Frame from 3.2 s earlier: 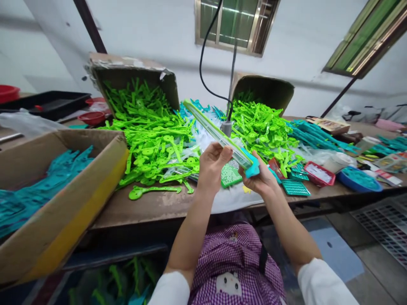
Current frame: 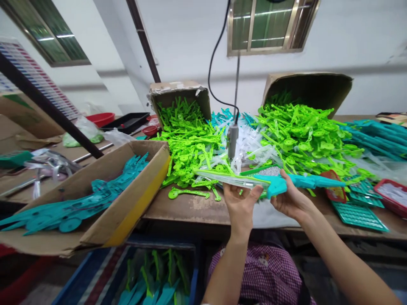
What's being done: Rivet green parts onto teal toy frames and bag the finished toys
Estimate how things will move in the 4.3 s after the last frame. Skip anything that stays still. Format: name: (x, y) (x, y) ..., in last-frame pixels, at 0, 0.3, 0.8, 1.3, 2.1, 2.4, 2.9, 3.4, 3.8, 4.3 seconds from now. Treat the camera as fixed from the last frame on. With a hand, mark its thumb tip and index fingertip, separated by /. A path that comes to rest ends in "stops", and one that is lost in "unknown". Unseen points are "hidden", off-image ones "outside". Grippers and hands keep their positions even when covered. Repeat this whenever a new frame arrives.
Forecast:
teal and green toy bow: (286, 181) (287, 184) (286, 186) (284, 186) (284, 187) (266, 180) (248, 179) (236, 181) (216, 186) (213, 194)
left hand: (260, 185)/(234, 169) (258, 192)/(232, 175) (260, 197)/(233, 179) (256, 199)/(232, 183) (254, 197)/(230, 184) (227, 187)/(220, 183) (191, 185)/(193, 183) (172, 184)/(175, 177) (159, 186)/(167, 179) (158, 191)/(167, 184)
right hand: (276, 173)/(269, 176) (275, 175)/(269, 183) (275, 178)/(269, 185) (273, 180)/(267, 188) (270, 180)/(264, 186) (261, 187)/(256, 194) (284, 195)/(278, 198) (325, 165)/(309, 166) (324, 170)/(302, 172) (325, 181)/(304, 184)

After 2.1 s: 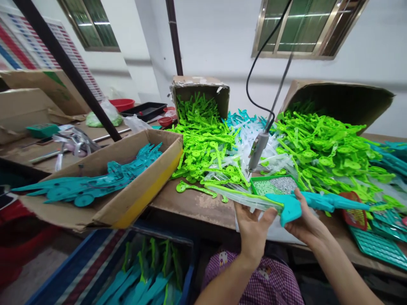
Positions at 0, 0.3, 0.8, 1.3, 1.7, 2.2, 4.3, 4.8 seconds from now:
teal and green toy bow: (305, 202) (285, 190) (260, 186) (249, 186) (228, 187) (224, 195) (215, 199) (239, 198)
left hand: (272, 207)/(245, 188) (242, 191)/(233, 185) (202, 182)/(205, 181) (182, 177)/(185, 171) (169, 178)/(177, 171) (167, 182)/(176, 176) (167, 184)/(176, 178) (180, 184)/(186, 179)
right hand: (286, 190)/(279, 196) (276, 196)/(269, 203) (298, 209)/(291, 211) (355, 186)/(334, 183) (355, 191)/(330, 189) (356, 204)/(330, 202) (359, 218)/(326, 210) (321, 209)/(316, 210)

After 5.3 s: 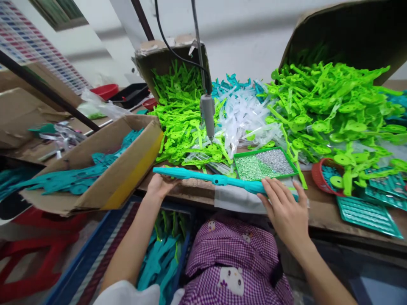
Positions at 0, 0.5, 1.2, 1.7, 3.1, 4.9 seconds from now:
teal and green toy bow: (219, 180) (218, 179) (226, 190) (233, 178) (240, 195) hidden
left hand: (165, 167)/(169, 167) (174, 179)/(172, 171) (226, 204)/(228, 194) (235, 179)/(235, 177) (229, 201)/(235, 186) unknown
right hand: (261, 200)/(260, 187) (260, 190)/(258, 181) (265, 208)/(262, 198) (244, 182)/(236, 175) (269, 202)/(267, 196) unknown

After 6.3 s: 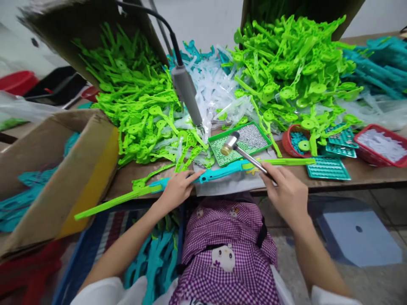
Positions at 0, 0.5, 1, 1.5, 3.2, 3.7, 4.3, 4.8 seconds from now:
teal and green toy bow: (205, 176) (203, 175) (213, 169) (207, 168) (214, 185) stops
small black-handled hammer: (250, 158) (233, 146) (225, 148) stops
gray electric screwdriver: (187, 95) (187, 95) (187, 95) (187, 95) (219, 91) (225, 104) (237, 146) (238, 148)
left hand: (193, 183)/(204, 170) (192, 180)/(204, 168) (212, 173)/(214, 167) (210, 172)/(211, 165) (221, 176)/(220, 179) stops
right hand: (261, 177)/(259, 165) (227, 153)/(225, 148) (218, 173)/(214, 167) (222, 169)/(218, 161) (204, 114)/(212, 98) (236, 98)/(218, 109) (221, 156)/(221, 150) unknown

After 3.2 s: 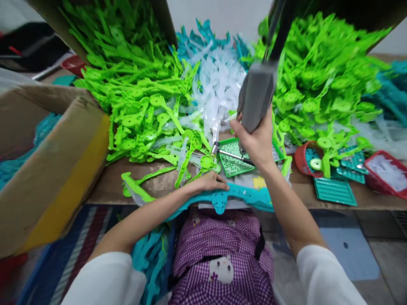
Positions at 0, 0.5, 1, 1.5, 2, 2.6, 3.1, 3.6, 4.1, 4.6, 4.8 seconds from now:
small black-handled hammer: (238, 158) (238, 158) (238, 158) (238, 158) (238, 158) (238, 158) (247, 153) (307, 196) (296, 213) (284, 207) (310, 214)
gray electric screwdriver: (256, 97) (262, 117) (266, 177) (264, 176) (262, 176) (246, 112) (162, 86) stops
left hand: (230, 188)/(227, 190) (230, 188)/(227, 188) (230, 187)/(227, 189) (230, 188)/(227, 190) (231, 188)/(228, 189) (230, 188)/(235, 181) (230, 199)/(234, 192) (227, 204)/(240, 199) stops
right hand: (230, 122)/(239, 102) (280, 112)/(244, 116) (245, 178)/(240, 165) unknown

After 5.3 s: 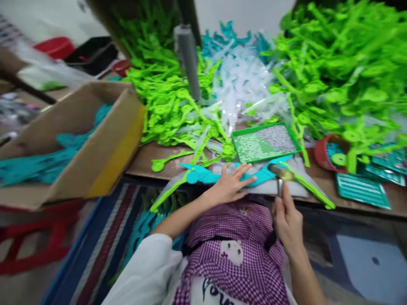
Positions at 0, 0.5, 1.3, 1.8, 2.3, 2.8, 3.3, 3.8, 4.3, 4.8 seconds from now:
teal and green toy bow: (235, 176) (239, 180) (234, 183) (231, 178) (233, 172) (239, 174) (235, 179) (248, 173) (250, 180) (252, 174)
small black-handled hammer: (280, 188) (213, 193) (192, 189) (190, 146) (198, 143) stops
left hand: (243, 195)/(254, 183) (162, 199)/(164, 200) (166, 195)/(168, 196) (149, 187)/(148, 187) (141, 166)/(134, 172) (140, 163)/(125, 159) unknown
right hand: (279, 205)/(285, 188) (211, 204)/(204, 190) (189, 202)/(180, 190) (183, 146)/(175, 136) (263, 180)/(262, 164) (267, 186)/(267, 171) (267, 182)/(266, 174) (360, 188)/(384, 182) outside/(394, 221) (398, 284)/(389, 241)

